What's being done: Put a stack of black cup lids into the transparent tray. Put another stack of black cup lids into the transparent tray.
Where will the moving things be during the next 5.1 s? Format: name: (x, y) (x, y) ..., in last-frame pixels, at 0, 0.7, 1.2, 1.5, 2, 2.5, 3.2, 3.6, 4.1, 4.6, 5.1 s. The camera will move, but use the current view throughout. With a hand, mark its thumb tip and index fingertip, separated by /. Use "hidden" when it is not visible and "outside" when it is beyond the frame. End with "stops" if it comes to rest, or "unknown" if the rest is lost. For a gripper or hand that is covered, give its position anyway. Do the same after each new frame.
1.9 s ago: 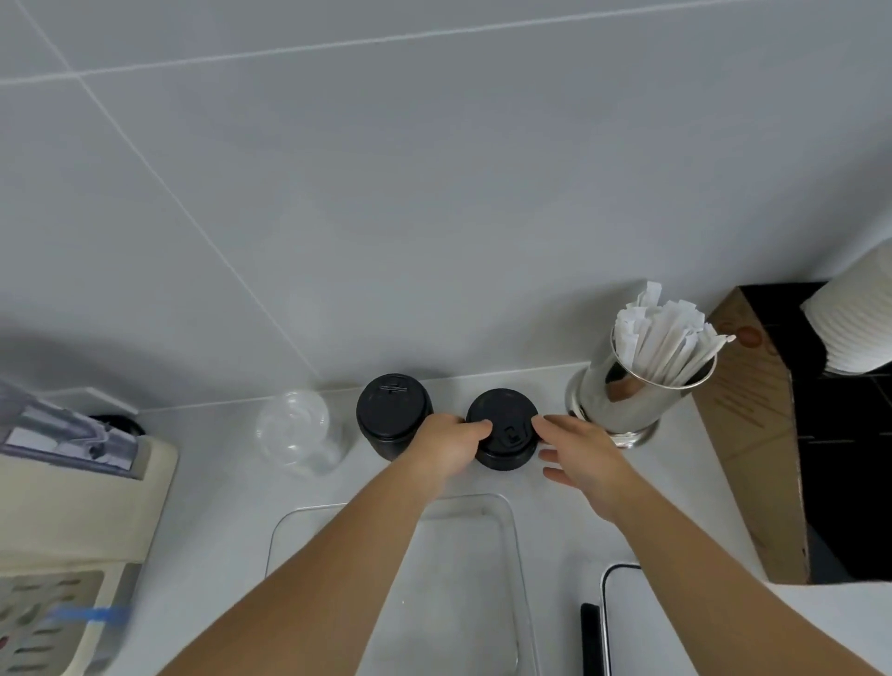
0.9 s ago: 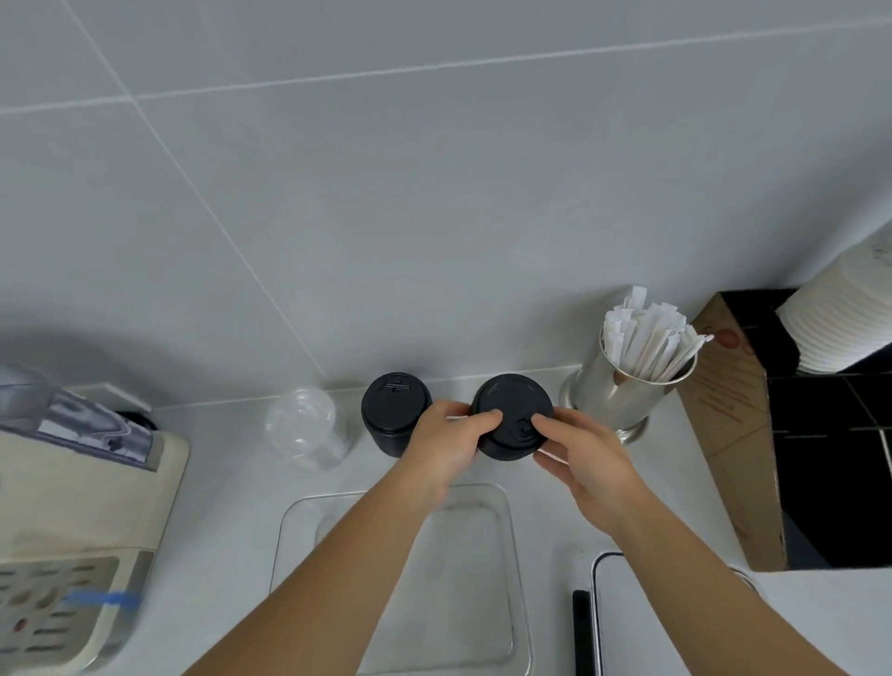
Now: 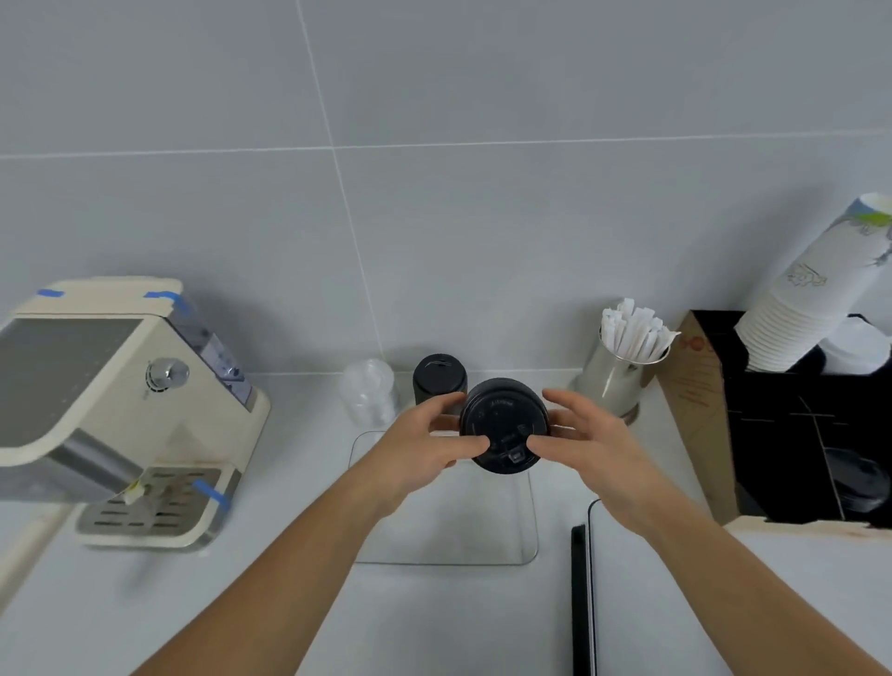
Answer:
stack of glossy black cup lids: (503, 425) (486, 486) (487, 517) (488, 526) stops
left hand: (487, 442)/(477, 397) (469, 466)/(464, 461) (473, 492)/(467, 495) (470, 503)/(468, 506) (474, 515)/(466, 515) (476, 513)/(480, 520) (475, 492)/(478, 514) (458, 480)/(459, 497) (420, 421)/(427, 432) (433, 379)/(423, 393) (435, 381)/(430, 392)
right hand: (526, 444)/(537, 392) (507, 524)/(498, 451) (504, 544)/(493, 476) (498, 547)/(495, 479) (506, 541)/(496, 491) (519, 527)/(525, 484) (523, 513)/(534, 493) (532, 492)/(537, 475) (525, 414)/(526, 403) (486, 364)/(482, 376) (455, 372)/(452, 369)

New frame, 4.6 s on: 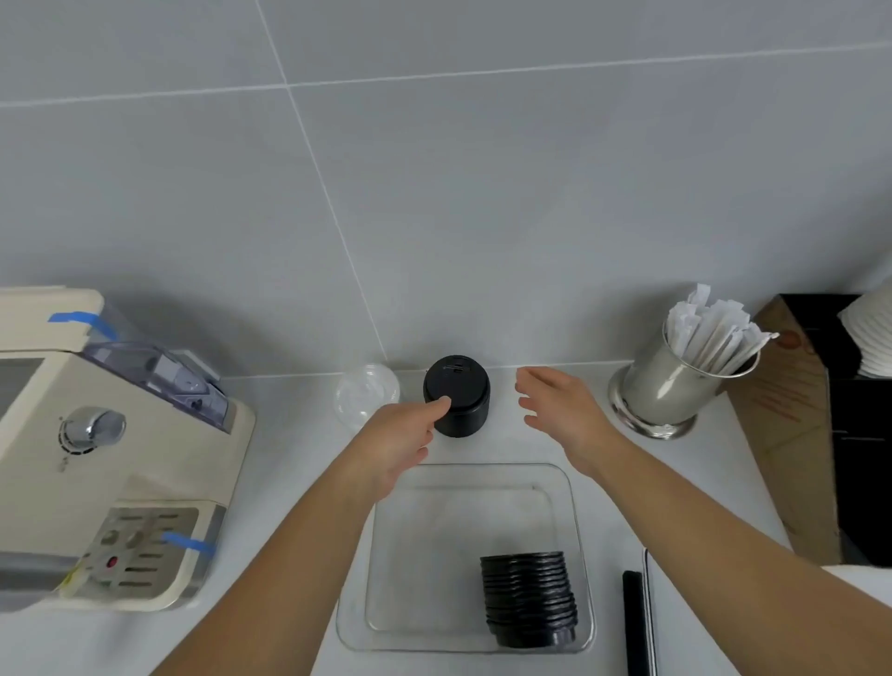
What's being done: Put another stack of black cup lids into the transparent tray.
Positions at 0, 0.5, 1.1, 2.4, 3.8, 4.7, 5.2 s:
stack of matte black cup lids: (457, 394) (458, 395) (461, 396) (476, 400) (495, 512) (506, 508) (523, 511)
left hand: (450, 403)/(438, 422) (451, 393)/(444, 403) (459, 391)/(446, 401) (493, 414)/(438, 387) (444, 505)/(477, 507) (479, 521)/(493, 519) (503, 513)/(512, 506)
right hand: (518, 379)/(512, 393) (476, 382)/(471, 375) (482, 389)/(475, 380) (521, 398)/(504, 381) (537, 509)/(524, 522) (548, 523)/(535, 506) (583, 560)/(554, 542)

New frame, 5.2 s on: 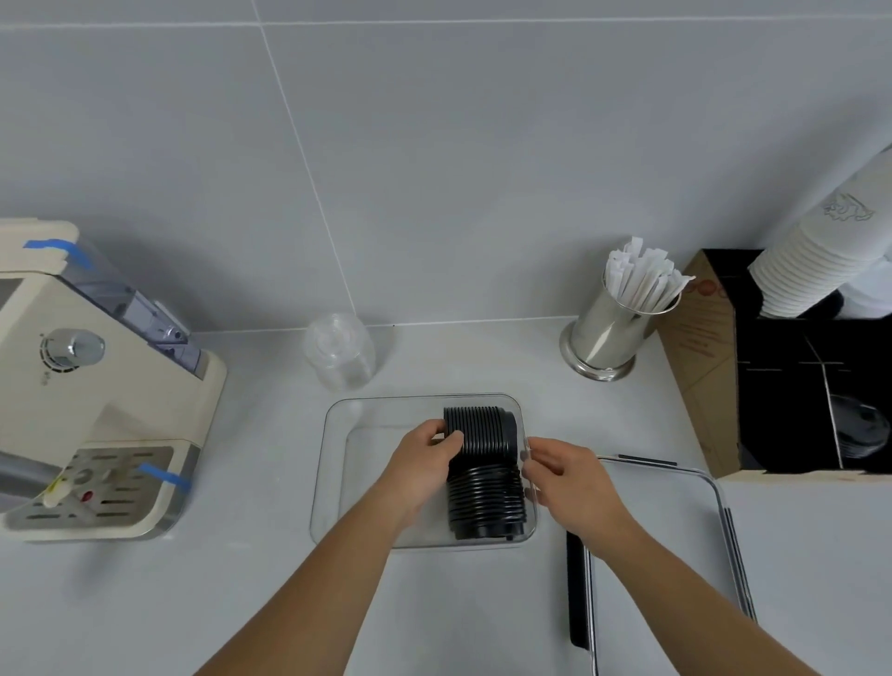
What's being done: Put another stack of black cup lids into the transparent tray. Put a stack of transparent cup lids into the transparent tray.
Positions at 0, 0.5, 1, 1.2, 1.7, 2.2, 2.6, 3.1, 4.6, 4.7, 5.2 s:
stack of transparent cup lids: (340, 350) (340, 350) (340, 350) (340, 350) (340, 350) (340, 350) (340, 350) (340, 350) (319, 354) (320, 365) (366, 455)
left hand: (460, 434)/(469, 429) (460, 435)/(468, 433) (441, 449)/(440, 446) (410, 467)/(415, 468) (279, 510)/(300, 504) (180, 498)/(202, 493) (211, 453)/(228, 450) (283, 373)/(289, 373) (295, 371)/(284, 356) (296, 381)/(283, 363) (343, 472)/(332, 453)
right hand: (529, 468)/(504, 453) (527, 469)/(514, 475) (536, 471)/(532, 456) (540, 477)/(538, 459) (491, 476)/(482, 463) (395, 436)/(385, 432) (378, 362)/(372, 357) (360, 335)/(359, 333) (337, 340)/(343, 331) (339, 348)/(344, 339) (386, 437)/(384, 424)

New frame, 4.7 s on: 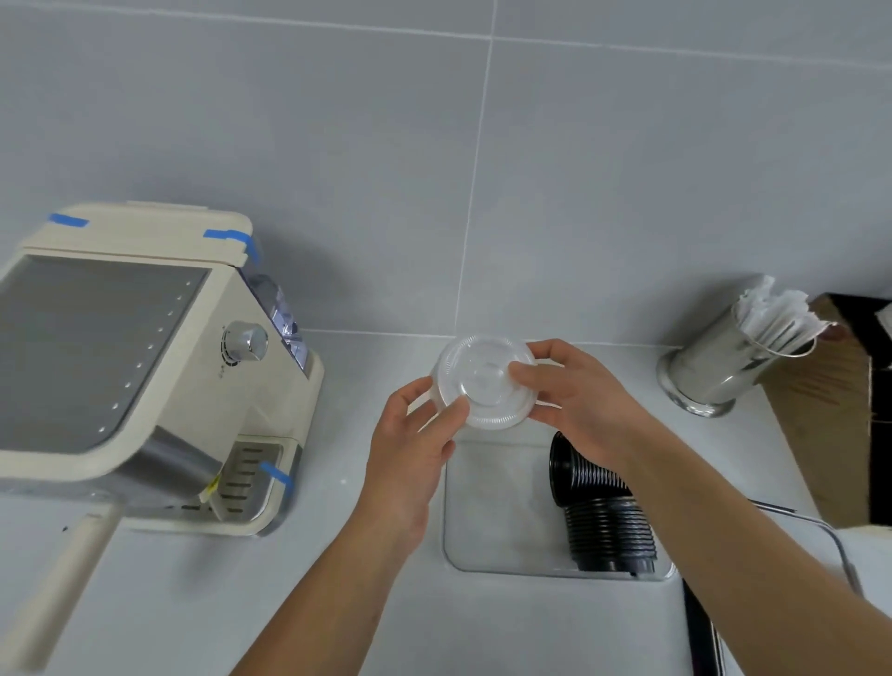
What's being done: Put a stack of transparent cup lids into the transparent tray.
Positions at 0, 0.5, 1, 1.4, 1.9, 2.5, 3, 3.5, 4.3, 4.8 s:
stack of transparent cup lids: (484, 382) (519, 475) (494, 478) (491, 483) (490, 492) (490, 494) (488, 491) (486, 468) stops
left hand: (467, 397)/(445, 376) (511, 496)/(474, 471) (489, 497)/(485, 497) (483, 493)/(477, 490) (479, 498)/(479, 505) (451, 523)/(450, 506) (451, 542)/(454, 514) (449, 542)/(462, 539) (455, 549)/(443, 516) (479, 574)/(482, 561)
right hand: (507, 367)/(506, 357) (542, 461)/(531, 447) (510, 456)/(494, 452) (508, 460)/(496, 460) (510, 474)/(492, 462) (513, 499)/(522, 498) (499, 513)/(501, 464) (502, 473)/(492, 453) (570, 500)/(569, 453) (615, 552)/(605, 488)

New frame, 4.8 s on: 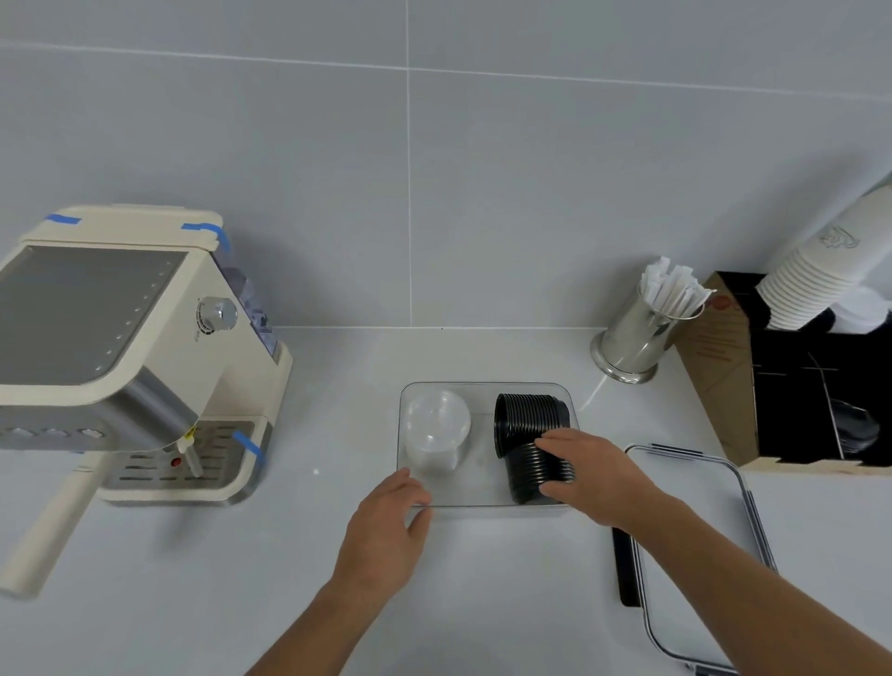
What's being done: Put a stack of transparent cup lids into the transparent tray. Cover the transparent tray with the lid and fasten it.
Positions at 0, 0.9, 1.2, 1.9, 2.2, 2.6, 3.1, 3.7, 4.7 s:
clear tray lid with black latches: (702, 553) (702, 553) (702, 553) (702, 553) (702, 553) (702, 553) (702, 553) (708, 556) (717, 533)
left hand: (427, 509)/(431, 501) (518, 439)/(526, 463) (512, 438)/(519, 441) (517, 440)/(535, 452) (516, 446)/(531, 447) (568, 491)/(576, 484) (645, 530)/(652, 534) (667, 529)/(663, 530) (693, 515)/(687, 520)
right hand: (542, 482)/(535, 434) (593, 491)/(595, 444) (599, 496)/(583, 480) (602, 492)/(597, 486) (624, 487)/(606, 494) (717, 482)/(700, 468) (821, 512)/(798, 501) (802, 543)/(796, 539) (799, 512)/(775, 510)

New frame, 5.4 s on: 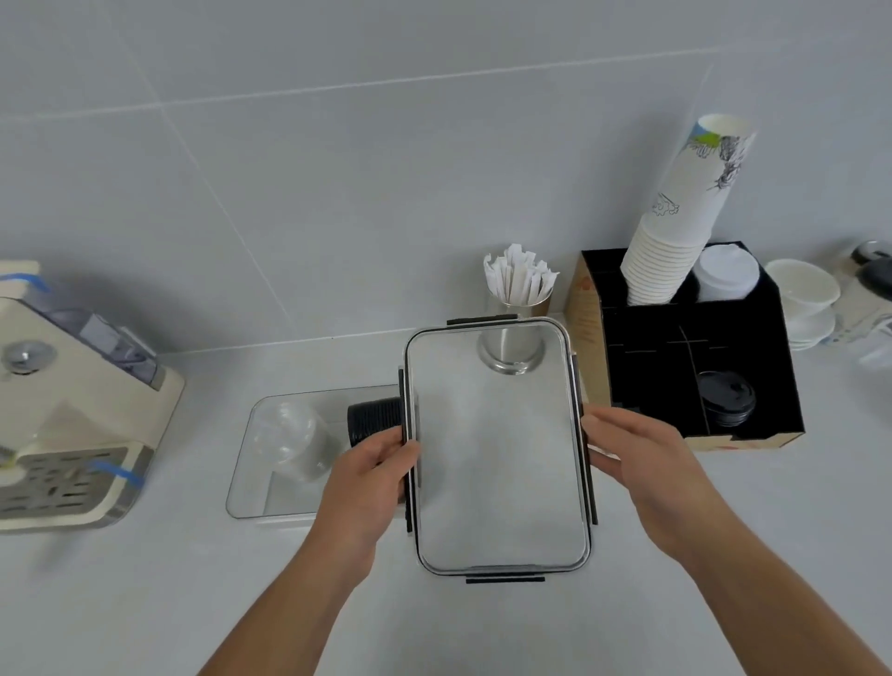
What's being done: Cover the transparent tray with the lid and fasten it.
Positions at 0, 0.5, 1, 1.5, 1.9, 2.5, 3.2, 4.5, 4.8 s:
clear tray lid with black latches: (498, 446) (368, 394) (231, 386) (193, 352) (207, 312) (241, 314) (236, 303) (325, 430) (328, 441)
left hand: (415, 448)/(428, 433) (287, 410)/(299, 395) (163, 367)/(204, 368) (176, 362)/(211, 364) (79, 283)/(192, 306) (154, 340)/(173, 310) (125, 340)/(142, 305) (225, 437)/(224, 453) (230, 445)/(229, 465)
right hand: (580, 426)/(555, 420) (438, 404)/(426, 369) (251, 406)/(231, 349) (246, 340)/(225, 325) (259, 311)/(243, 297) (256, 396)/(220, 360) (332, 298)/(349, 299) (419, 427)/(411, 438) (414, 434)/(406, 443)

